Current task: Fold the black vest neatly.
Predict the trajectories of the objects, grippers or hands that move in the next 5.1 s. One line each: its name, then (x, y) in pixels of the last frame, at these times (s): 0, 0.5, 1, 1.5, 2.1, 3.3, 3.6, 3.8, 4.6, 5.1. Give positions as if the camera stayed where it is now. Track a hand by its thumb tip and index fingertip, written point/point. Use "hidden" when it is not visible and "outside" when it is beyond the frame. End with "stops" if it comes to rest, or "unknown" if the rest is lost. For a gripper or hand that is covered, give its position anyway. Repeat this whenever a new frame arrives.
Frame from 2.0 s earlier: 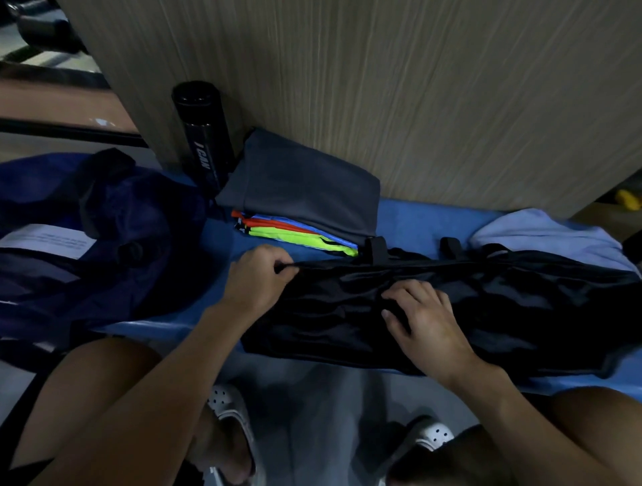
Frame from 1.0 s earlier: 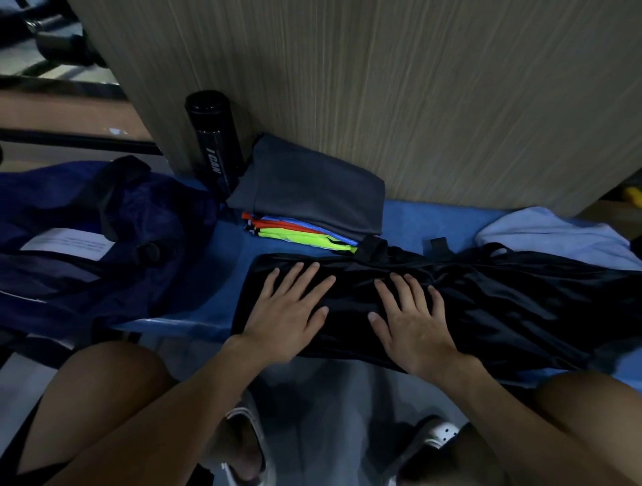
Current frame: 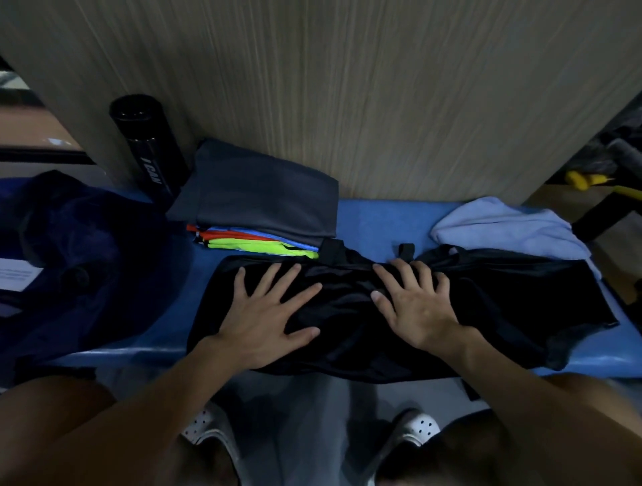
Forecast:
black vest: (396, 313) (395, 322) (411, 319) (467, 321) (469, 322) (378, 320) (388, 327) (390, 327) (401, 328) (379, 325)
left hand: (318, 327)/(317, 280) (383, 333)/(391, 297) (525, 278)/(520, 259) (557, 264)/(558, 267) (574, 280)/(605, 276) (458, 260)/(475, 254) (478, 293)/(497, 270) (477, 294)/(497, 269) (486, 300)/(492, 267) (386, 284)/(381, 276)
right hand: (377, 291)/(377, 263) (427, 298)/(432, 270) (591, 304)/(612, 298) (612, 306)/(607, 315) (593, 311)/(600, 315) (505, 297)/(501, 295) (529, 319)/(519, 314) (534, 313)/(531, 290) (526, 310)/(520, 283) (485, 292)/(475, 275)

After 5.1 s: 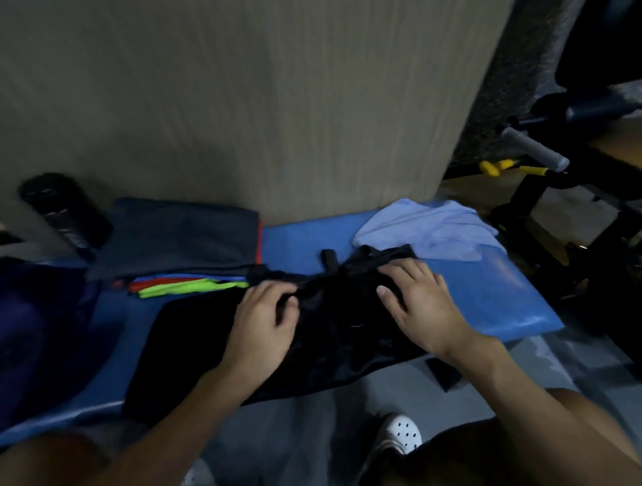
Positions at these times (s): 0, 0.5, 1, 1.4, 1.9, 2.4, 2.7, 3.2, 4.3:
black vest: (296, 336) (281, 338) (261, 348) (217, 357) (291, 345) (313, 334) (317, 334) (323, 342) (340, 313)
left hand: (293, 297)/(295, 291) (148, 389)/(127, 417) (149, 397)/(127, 400) (68, 392)/(44, 396) (216, 372)/(216, 359) (289, 351)/(281, 323) (302, 358)/(292, 327) (361, 305)/(367, 272) (393, 241)/(399, 235)
right hand: (378, 286)/(378, 273) (160, 323)/(153, 299) (181, 321)/(181, 315) (139, 300)/(122, 305) (273, 282)/(255, 280) (312, 289)/(308, 282) (307, 312)/(307, 287) (402, 307)/(415, 306) (425, 284)/(433, 284)

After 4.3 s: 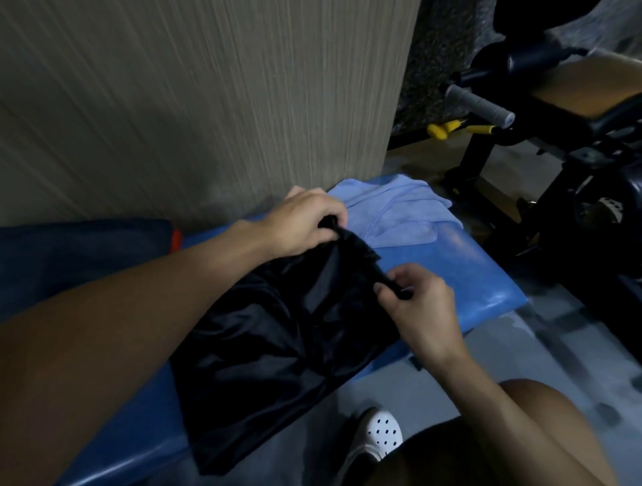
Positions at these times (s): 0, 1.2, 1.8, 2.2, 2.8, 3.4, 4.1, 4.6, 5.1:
black vest: (281, 336) (282, 325) (289, 318) (282, 323) (275, 331) (274, 331) (283, 332) (276, 336) (275, 332)
left hand: (335, 236)/(341, 228) (273, 297)/(285, 260) (270, 318)/(282, 270) (267, 295)/(275, 255) (258, 252)/(260, 239) (245, 244)/(243, 252) (236, 360)/(265, 334) (229, 368)/(245, 349) (247, 378)/(250, 315)
right hand: (375, 285)/(384, 285) (311, 343)/(329, 306) (300, 369)/(294, 331) (321, 320)/(329, 294) (325, 296)/(342, 267) (303, 334)/(316, 286) (313, 350)/(305, 340) (325, 374)/(297, 352) (298, 387)/(290, 372)

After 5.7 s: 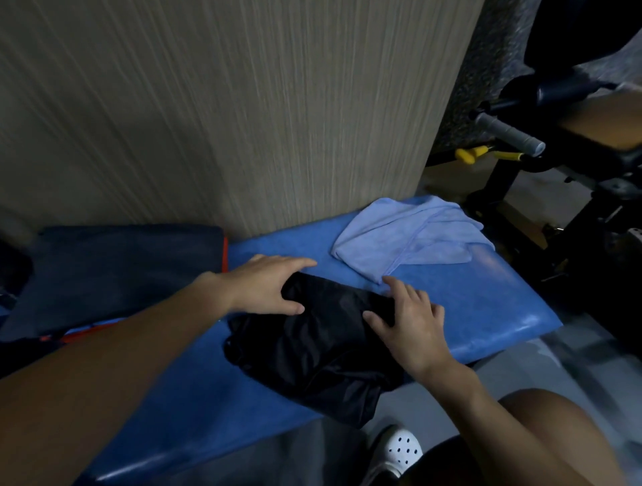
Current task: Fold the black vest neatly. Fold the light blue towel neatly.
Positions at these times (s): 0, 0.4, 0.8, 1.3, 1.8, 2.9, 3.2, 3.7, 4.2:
black vest: (321, 343) (319, 348) (300, 335) (85, 258) (106, 274) (120, 273) stops
light blue towel: (409, 235) (409, 235) (409, 235) (409, 235) (409, 235) (413, 236) (383, 247) (366, 266) (371, 265)
left hand: (304, 308)/(315, 258) (297, 316)/(295, 293) (258, 310)/(250, 253) (19, 208)/outside (76, 268)/(99, 229) (352, 274)/(355, 243) (352, 312)/(354, 304) (321, 268)/(311, 250) (311, 241)/(301, 254)
right hand: (364, 307)/(384, 273) (361, 317)/(378, 311) (354, 291)/(375, 265) (148, 204)/(181, 160) (114, 246)/(128, 214) (380, 281)/(378, 257) (375, 293)/(377, 284) (426, 311)/(422, 310) (453, 284)/(463, 287)

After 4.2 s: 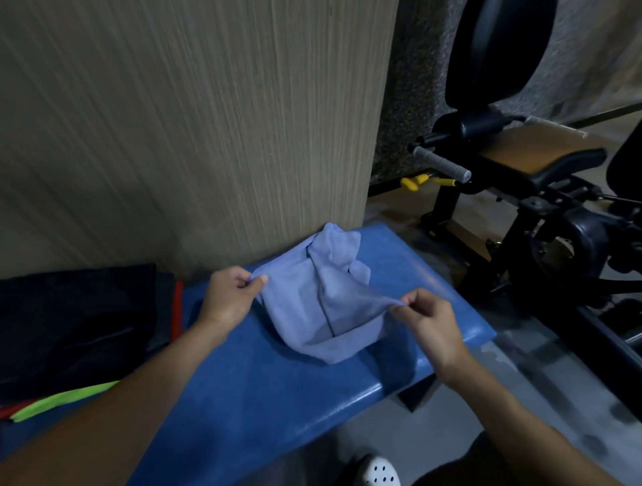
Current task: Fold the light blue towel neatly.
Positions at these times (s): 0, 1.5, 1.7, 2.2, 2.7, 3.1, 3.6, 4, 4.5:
light blue towel: (326, 296) (302, 296) (302, 296) (304, 267) (311, 236) (309, 339) (304, 377) (299, 393) (300, 398)
left hand: (263, 279)/(254, 293) (63, 188)/(61, 149) (81, 208)/(90, 174) (90, 171)/(101, 170) (130, 217)/(141, 213) (210, 360)/(214, 374) (242, 382)/(254, 377) (233, 400)/(246, 381) (215, 372)/(210, 372)
right hand: (393, 308)/(400, 311) (503, 243)/(493, 212) (497, 242)/(494, 244) (458, 163)/(457, 173) (443, 206)/(442, 206) (412, 364)/(408, 371) (345, 347)/(347, 335) (347, 351)/(352, 351) (350, 326)/(353, 300)

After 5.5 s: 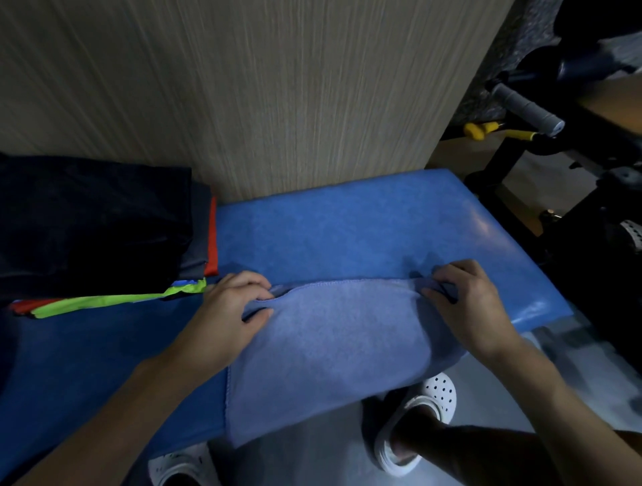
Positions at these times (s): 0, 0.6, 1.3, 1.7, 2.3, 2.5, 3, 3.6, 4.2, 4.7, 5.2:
light blue towel: (339, 346) (340, 351) (346, 361) (386, 395) (452, 464) outside (465, 485) (456, 443) (436, 181) (386, 361) (366, 323)
left hand: (265, 312)/(273, 312) (260, 309)/(269, 313) (244, 299)/(250, 292) (184, 277)/(178, 281) (60, 255)/(20, 256) unknown
right hand: (425, 292)/(432, 288) (435, 294)/(461, 305) (488, 292)/(502, 295) (641, 275)/outside outside outside unknown

